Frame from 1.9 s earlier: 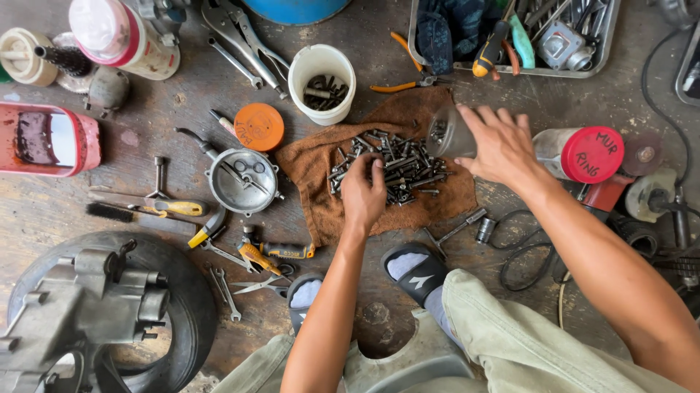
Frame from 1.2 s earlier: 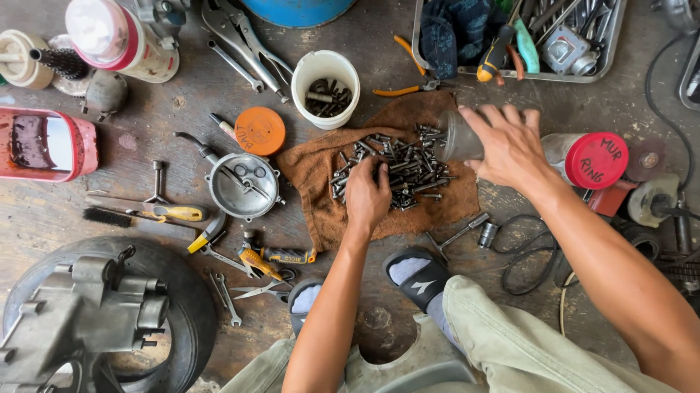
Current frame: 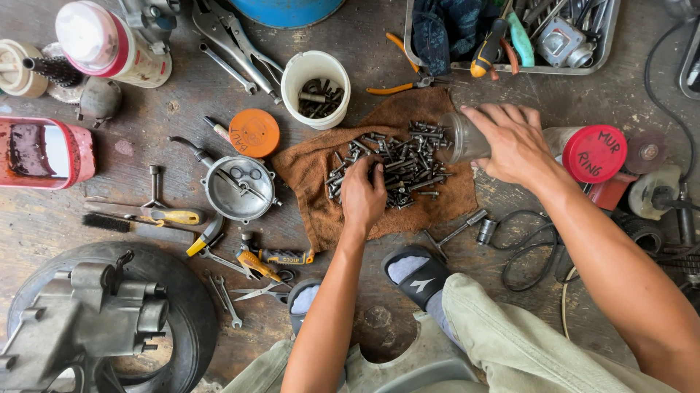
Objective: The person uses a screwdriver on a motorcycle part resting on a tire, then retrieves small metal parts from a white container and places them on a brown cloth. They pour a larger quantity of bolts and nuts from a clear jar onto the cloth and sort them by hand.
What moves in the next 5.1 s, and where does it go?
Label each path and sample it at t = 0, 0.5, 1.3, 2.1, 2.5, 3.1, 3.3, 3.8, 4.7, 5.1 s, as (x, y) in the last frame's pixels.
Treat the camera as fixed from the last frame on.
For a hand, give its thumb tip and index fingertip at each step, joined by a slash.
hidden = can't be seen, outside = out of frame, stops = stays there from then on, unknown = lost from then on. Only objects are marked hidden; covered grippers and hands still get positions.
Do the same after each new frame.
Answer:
clear plastic jar: (481, 136) (476, 135) (481, 139) (471, 142) (472, 143) (474, 143) (474, 144) (477, 144) (473, 154) (463, 164)
left hand: (377, 167)/(379, 160) (378, 167)/(381, 159) (390, 166)/(394, 157) stops
right hand: (479, 159)/(467, 111) (479, 155)/(466, 108) (486, 165)/(474, 110) (479, 166)/(466, 113) (478, 170)/(475, 117) (485, 169)/(476, 116) (484, 168)/(477, 117) (495, 171)/(478, 114) (504, 177)/(480, 121) (484, 181)/(470, 130)

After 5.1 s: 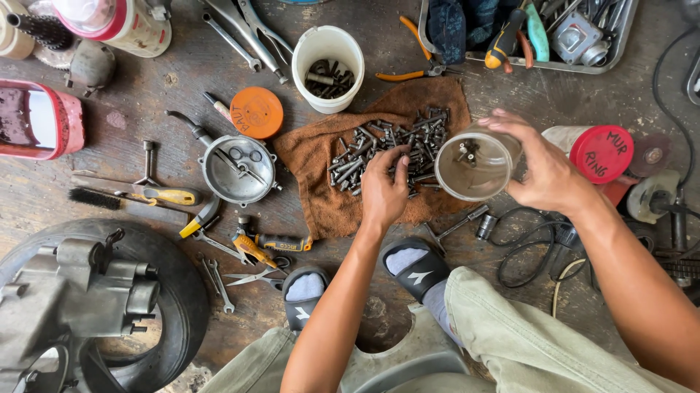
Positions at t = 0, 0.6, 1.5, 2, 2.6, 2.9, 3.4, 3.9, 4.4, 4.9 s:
clear plastic jar: (481, 162) (495, 154) (454, 169) (471, 178) (452, 179) (451, 179) (448, 178) (446, 179) (461, 176) (452, 176)
left hand: (405, 160)/(407, 149) (409, 161)/(414, 150) (410, 165)/(415, 152) (398, 158)/(403, 145) (398, 152)/(401, 144) (396, 152)/(399, 144) (394, 153)/(397, 143) (393, 155)/(396, 144) (395, 144)/(398, 133) (392, 144)/(395, 134)
right hand: (501, 180)/(494, 126) (480, 179)/(496, 132) (439, 191)/(484, 139) (443, 201)/(505, 158) (418, 196)/(489, 158) (422, 198)/(491, 153) (421, 200)/(485, 152) (420, 199)/(480, 152) (423, 194)/(503, 159) (414, 198)/(490, 154)

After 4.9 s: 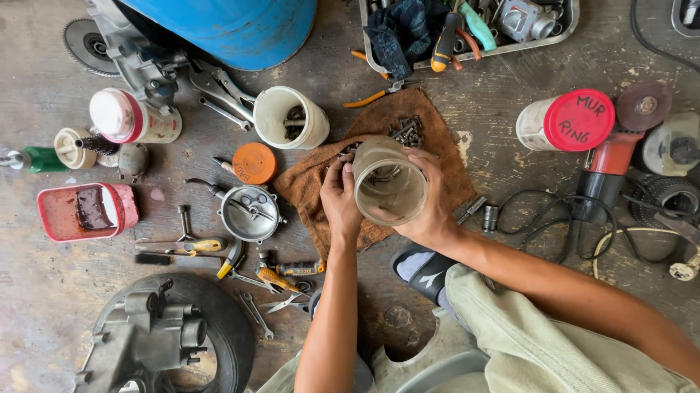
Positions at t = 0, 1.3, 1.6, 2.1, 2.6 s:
clear plastic jar: (389, 183) (470, 123) (494, 100) (486, 107) (491, 105)
small metal bolt: hidden (372, 177) (382, 187) (390, 189) (388, 187)
left hand: (348, 165)/(352, 156) (371, 180)/(373, 165) (385, 191)/(385, 174) (392, 193)/(391, 174) (394, 195)/(385, 177)
right hand: (366, 210)/(413, 157) (432, 139)/(502, 97) (460, 122)/(527, 81) (455, 134)/(519, 95) (473, 127)/(519, 88)

